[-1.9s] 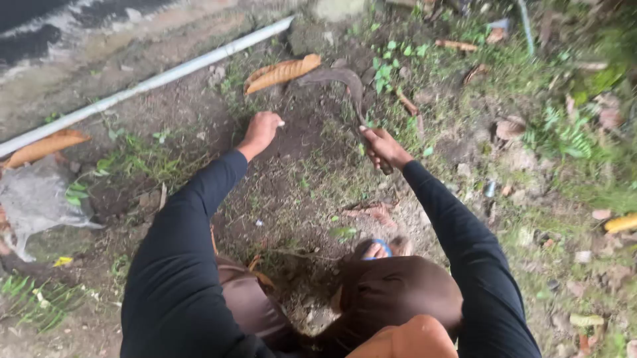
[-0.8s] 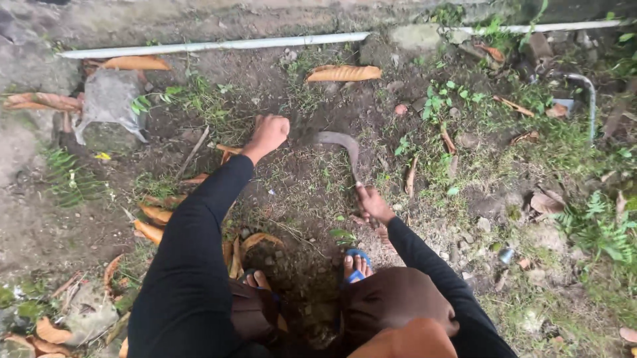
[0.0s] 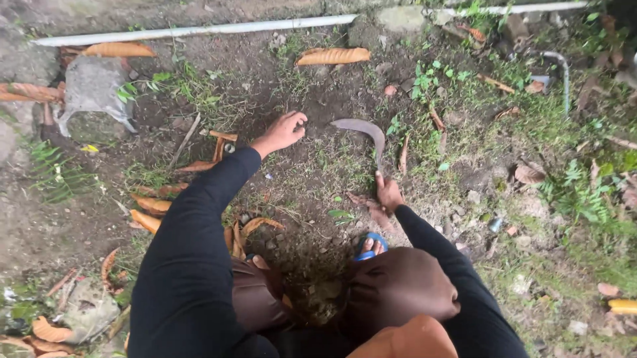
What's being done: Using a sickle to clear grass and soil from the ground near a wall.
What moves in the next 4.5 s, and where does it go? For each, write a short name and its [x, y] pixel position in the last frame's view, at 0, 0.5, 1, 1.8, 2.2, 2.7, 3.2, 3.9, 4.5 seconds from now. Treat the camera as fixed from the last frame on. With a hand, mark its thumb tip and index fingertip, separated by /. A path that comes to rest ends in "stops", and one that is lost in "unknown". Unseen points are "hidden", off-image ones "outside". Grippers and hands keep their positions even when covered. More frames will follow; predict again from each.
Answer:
curved metal sickle: [379, 142] [371, 147] [388, 135] [408, 144] [379, 169] [392, 175] [384, 169] [392, 177] [339, 181]
left hand: [301, 129]/[304, 119] [317, 150]/[315, 138] [310, 171]/[324, 140] [349, 172]/[361, 140] [359, 141]/[353, 142] [352, 156]/[351, 151] [352, 163]/[348, 162] [342, 154]/[341, 150] [333, 150]/[334, 145]
right hand: [377, 174]/[379, 193] [379, 177]/[385, 188] [395, 171]/[395, 183] [388, 174]/[379, 185] [355, 195]/[345, 204] [360, 196]/[346, 205] [353, 199]/[341, 208] [355, 200]/[343, 211] [327, 212]/[321, 223]

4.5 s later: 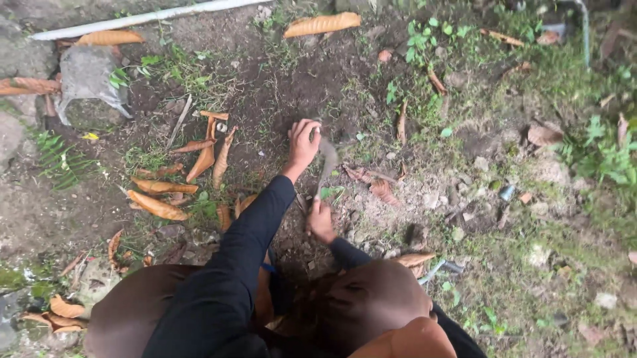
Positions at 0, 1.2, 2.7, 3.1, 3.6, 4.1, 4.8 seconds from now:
curved metal sickle: [329, 162] [363, 137] [305, 175] [279, 155] [281, 162] [458, 187] [362, 168]
long rolled tan leaf: [222, 158] [222, 158] [222, 158] [222, 158] [208, 168] [218, 169] [218, 169]
left hand: [318, 129]/[319, 123] [315, 111]/[320, 104] [278, 118]/[278, 113] [253, 118]/[252, 112] [253, 118]/[259, 111] [371, 156]/[375, 139] [363, 133]/[368, 132]
right hand: [319, 195]/[314, 206] [347, 175]/[338, 188] [306, 215]/[306, 232] [288, 195]/[289, 203] [293, 201]/[295, 214] [418, 206]/[401, 213] [338, 197]/[327, 206]

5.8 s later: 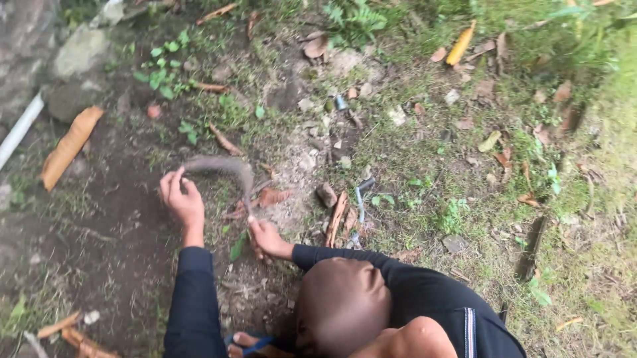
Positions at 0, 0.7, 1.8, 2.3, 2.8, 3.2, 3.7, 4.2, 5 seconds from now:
curved metal sickle: [245, 176] [236, 168] [293, 141] [278, 170] [261, 168] [246, 198] [257, 163] [251, 160] [251, 157]
left hand: [183, 180]/[180, 166] [192, 185]/[187, 171] [219, 197]/[211, 179] [203, 192]/[204, 189] [197, 193]/[198, 190] [189, 197]/[193, 193] [180, 199]/[181, 195] [210, 204]/[210, 196] [220, 208]/[201, 196]
right hand: [268, 201]/[264, 215] [240, 205]/[245, 225] [283, 177]/[282, 192] [254, 215]/[251, 237] [264, 211]/[269, 235] [266, 227]/[279, 245] [282, 195]/[293, 203] [278, 191]/[290, 196] [282, 178]/[297, 188]

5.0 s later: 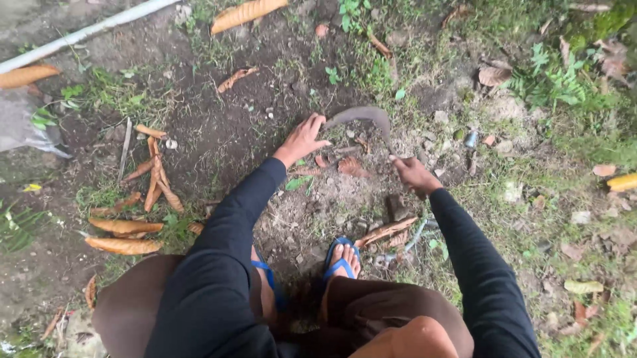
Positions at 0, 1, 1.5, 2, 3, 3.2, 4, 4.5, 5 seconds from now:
curved metal sickle: [382, 120] [401, 101] [372, 126] [360, 156] [354, 106] [342, 163] [353, 155] [340, 135] [355, 129]
left hand: [329, 143]/[322, 124] [299, 123]/[299, 119] [293, 121]/[293, 116] [293, 123]/[294, 118] [280, 124]/[280, 120] [278, 124]/[278, 119] [280, 126]/[280, 120] [281, 120]/[282, 113] [275, 122]/[278, 113]
right hand: [395, 157]/[398, 173] [402, 145]/[403, 162] [393, 154]/[388, 167] [386, 181]/[395, 191] [365, 149]/[372, 164] [370, 186]/[375, 187] [379, 185]/[380, 184] [355, 171]/[350, 185] [356, 175]/[350, 182]

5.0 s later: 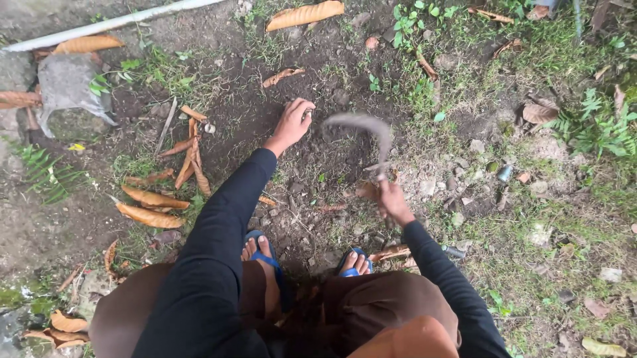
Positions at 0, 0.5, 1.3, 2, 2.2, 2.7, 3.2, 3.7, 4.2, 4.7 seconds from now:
curved metal sickle: [384, 136] [397, 131] [484, 149] [496, 148] [457, 133] [510, 171] [456, 156] [471, 150] [495, 182] [441, 162]
pale grey-brown leaf: [437, 92] [437, 92] [437, 92] [472, 88] [485, 86] [504, 96] stops
left hand: [309, 115]/[313, 107] [314, 113]/[319, 104] [406, 146]/[414, 139] [401, 137]/[407, 128] [402, 133]/[410, 123] [394, 130]/[402, 118] [403, 133]/[407, 130] [402, 130]/[403, 126] [399, 130]/[399, 129] [398, 129]/[397, 127]
right hand: [377, 180]/[369, 187] [386, 171]/[380, 189] [457, 178]/[437, 195] [467, 180]/[449, 197] [433, 162]/[420, 182] [463, 184]/[445, 194] [430, 175]/[416, 190] [435, 174]/[421, 187] [444, 192]/[425, 197] [421, 187]/[404, 200]

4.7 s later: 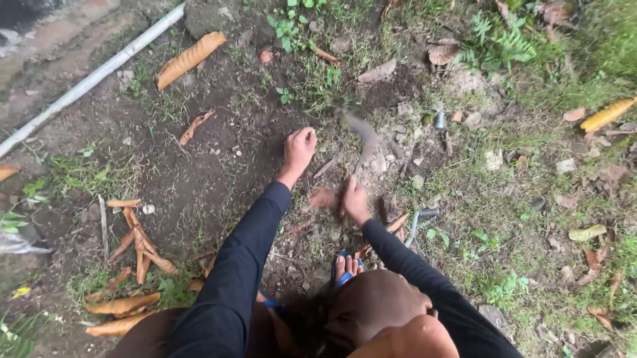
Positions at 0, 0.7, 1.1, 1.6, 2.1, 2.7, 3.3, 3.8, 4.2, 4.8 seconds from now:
curved metal sickle: [369, 141] [384, 145] [382, 113] [319, 126] [380, 102] [329, 104] [373, 98] [370, 99] [306, 132] [348, 131]
left hand: [314, 132]/[313, 130] [304, 128]/[305, 122] [296, 129]/[294, 120] [305, 125]/[302, 111] [296, 128]/[294, 113] [295, 129]/[294, 117] [293, 133]/[290, 118] [286, 129]/[283, 114] [262, 132]/[260, 127] [180, 192]/[193, 184]
right hand: [362, 172]/[354, 190] [360, 185]/[352, 202] [374, 158]/[370, 177] [319, 168]/[321, 185] [357, 139]/[348, 154] [328, 138]/[325, 157] [354, 131]/[344, 149] [348, 138]/[346, 157] [307, 175]/[308, 188] [379, 168]/[395, 171]

